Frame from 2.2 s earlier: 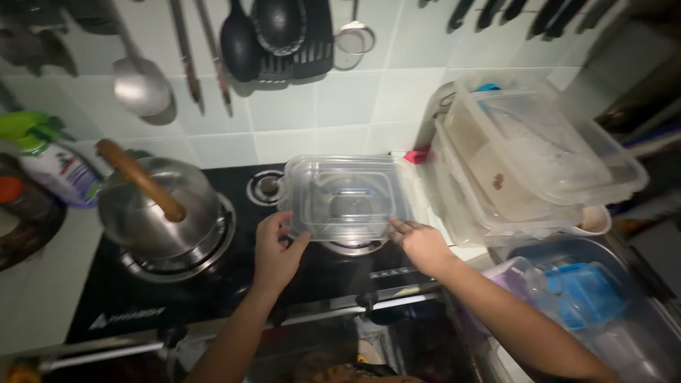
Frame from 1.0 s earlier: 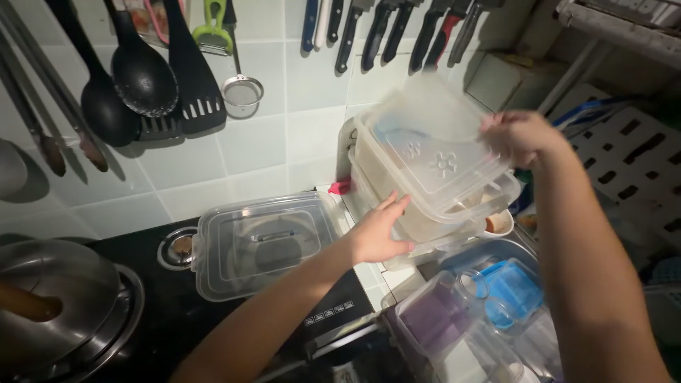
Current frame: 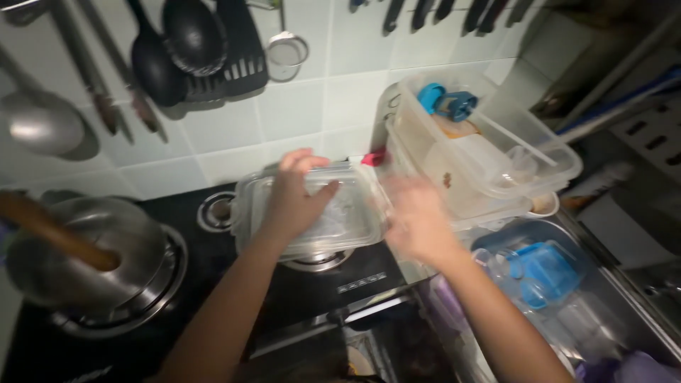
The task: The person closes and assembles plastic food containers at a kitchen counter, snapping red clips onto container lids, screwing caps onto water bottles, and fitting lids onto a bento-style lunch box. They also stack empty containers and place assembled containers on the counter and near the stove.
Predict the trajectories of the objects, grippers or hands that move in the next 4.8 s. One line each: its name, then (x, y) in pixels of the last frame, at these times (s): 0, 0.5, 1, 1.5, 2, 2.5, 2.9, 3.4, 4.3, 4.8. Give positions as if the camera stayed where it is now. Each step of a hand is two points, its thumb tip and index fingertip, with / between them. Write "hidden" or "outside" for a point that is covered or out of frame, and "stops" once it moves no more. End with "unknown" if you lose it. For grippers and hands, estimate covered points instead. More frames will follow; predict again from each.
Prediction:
large translucent bin holding blue caps and an orange lid: (484, 144) (473, 140) (398, 141) (306, 186) (301, 180) stops
clear lid with pink handle: hidden hidden hidden (455, 163) (455, 163) (454, 154) (456, 156) (458, 161) (466, 149) (540, 88)
large clear storage box with label: (473, 211) (473, 211) (473, 211) (473, 211) (473, 211) (464, 173) (472, 164) (481, 166) (514, 167) (514, 167)
left hand: (335, 186)/(324, 165) (431, 106)/(415, 112) (346, 175)/(358, 176) (271, 231)/(286, 231) (393, 265)/(397, 257) (453, 198)/(444, 197) (409, 159)/(409, 163) (415, 159)/(405, 158) (422, 161)/(401, 160) (459, 115)/(422, 109)
right hand: (394, 227)/(377, 200) (508, 189)/(528, 190) (517, 152)/(508, 131) (391, 187)/(383, 168) (530, 170)/(536, 167) (531, 183)/(523, 188) (519, 158)/(497, 173) (502, 153)/(488, 163) (518, 139)/(518, 138) (613, 104)/(618, 80)

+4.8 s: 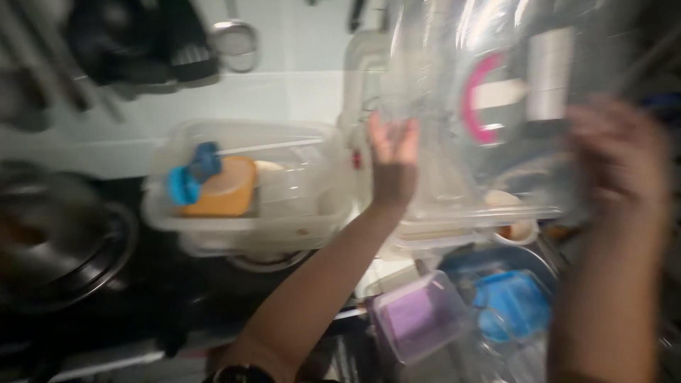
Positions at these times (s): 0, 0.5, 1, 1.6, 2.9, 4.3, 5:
clear lid with pink handle: (495, 106) (205, 115) outside outside outside stops
nested stack of translucent containers: hidden hidden hidden hidden (415, 183) (386, 137) outside
left hand: (408, 128)/(377, 117) outside/(47, 245) outside outside (361, 251)/(359, 236) (265, 317)/(263, 321) outside
right hand: (574, 130)/(584, 104) (230, 284)/(189, 281) outside outside (429, 210)/(432, 202) (336, 165)/(326, 148) outside

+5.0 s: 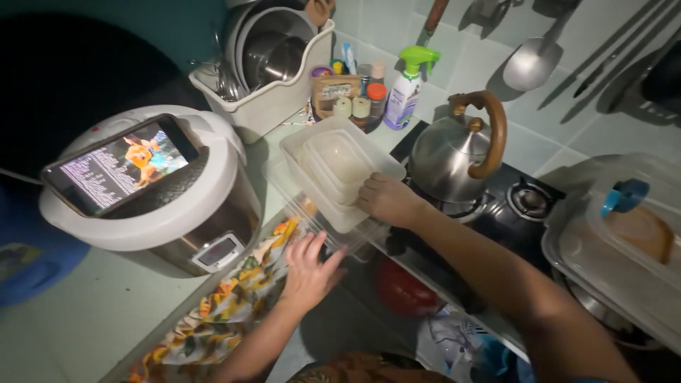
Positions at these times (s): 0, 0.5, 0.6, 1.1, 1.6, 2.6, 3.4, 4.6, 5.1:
nested stack of translucent containers: (340, 168) (323, 150) stops
long clear rectangular container: hidden hidden hidden outside outside outside (472, 240) (461, 234) (461, 234)
left hand: (342, 271)/(345, 248) (355, 255)/(360, 232) (383, 263)/(391, 242) outside outside outside (496, 303)/(511, 296) outside outside
right hand: (370, 209)/(368, 205) (517, 257)/(516, 241) outside outside outside outside (595, 334)/(584, 303) outside outside

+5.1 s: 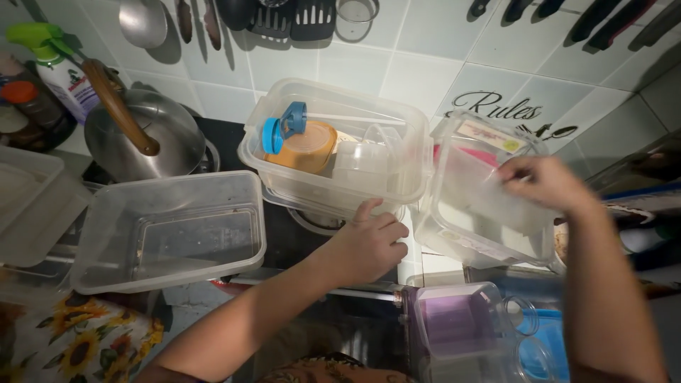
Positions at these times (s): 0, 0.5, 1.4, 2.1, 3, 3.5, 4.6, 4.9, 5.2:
clear rectangular container: (484, 202) (515, 183) outside outside outside outside outside outside hidden
large clear storage box with label: (487, 191) (487, 191) hidden hidden (524, 180) hidden (156, 207) (161, 197) (161, 197)
left hand: (394, 254)/(391, 255) (296, 265)/(292, 259) outside outside (318, 265)/(324, 247) (178, 249)/(175, 232) (53, 323)/(3, 274) (26, 337)/outside outside
right hand: (512, 189)/(506, 178) (506, 177)/(497, 149) outside (68, 211)/(63, 182) (527, 256)/(540, 240) unknown

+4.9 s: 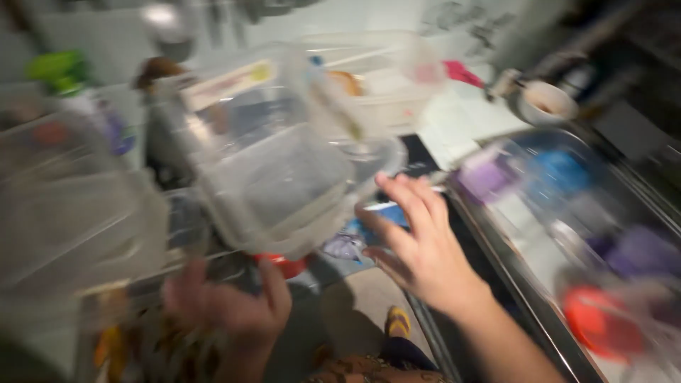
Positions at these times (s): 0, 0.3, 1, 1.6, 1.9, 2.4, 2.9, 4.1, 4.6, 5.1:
left hand: (266, 259)/(229, 253) (424, 249)/(437, 240) outside outside outside outside outside outside outside outside
right hand: (372, 255)/(364, 210) (496, 279)/(487, 256) outside outside outside outside outside outside outside outside

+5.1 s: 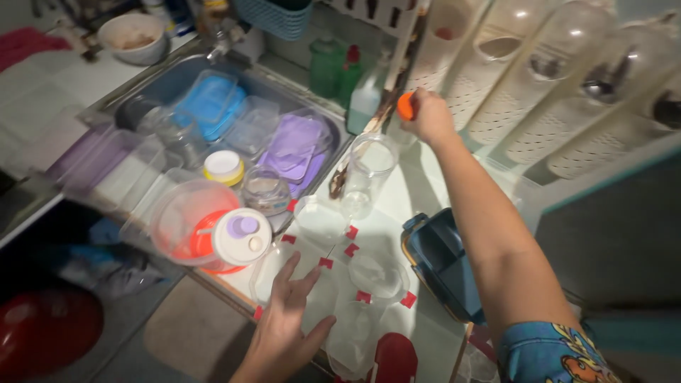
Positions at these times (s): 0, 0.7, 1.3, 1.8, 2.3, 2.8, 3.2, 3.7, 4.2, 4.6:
frosted plastic bottle: (402, 122) (332, 127) stops
orange screw cap: (408, 105) (341, 107) stops
small clear oval container with red clips: (354, 335) (354, 335) (316, 312) (291, 287) (323, 276) (327, 286) (330, 282) (339, 284) (345, 282) (346, 282)
small clear oval container with red clips: (378, 274) (378, 274) (378, 274) (378, 274) (378, 274) (333, 286) (334, 283) (343, 285) (349, 283) (349, 284)
red oval lid: (395, 360) (395, 360) (372, 364) outside stops
left hand: (331, 324)/(318, 267) (315, 322)/(317, 286) (306, 353)/(305, 355) (283, 321)/(308, 313) (323, 301)/(347, 301) (310, 303)/(340, 287) (338, 245)/(337, 223) (339, 254)/(338, 222) (343, 267)/(353, 226) (342, 317)/(369, 253)
right hand: (403, 126)/(414, 104) (385, 355)/(403, 319) outside/(395, 334) (357, 307)/(353, 294) (324, 344)/(386, 298) (301, 323)/(372, 279) (314, 313)/(362, 270) (336, 319)/(366, 263) (344, 320)/(402, 288) (368, 321)/(406, 308)

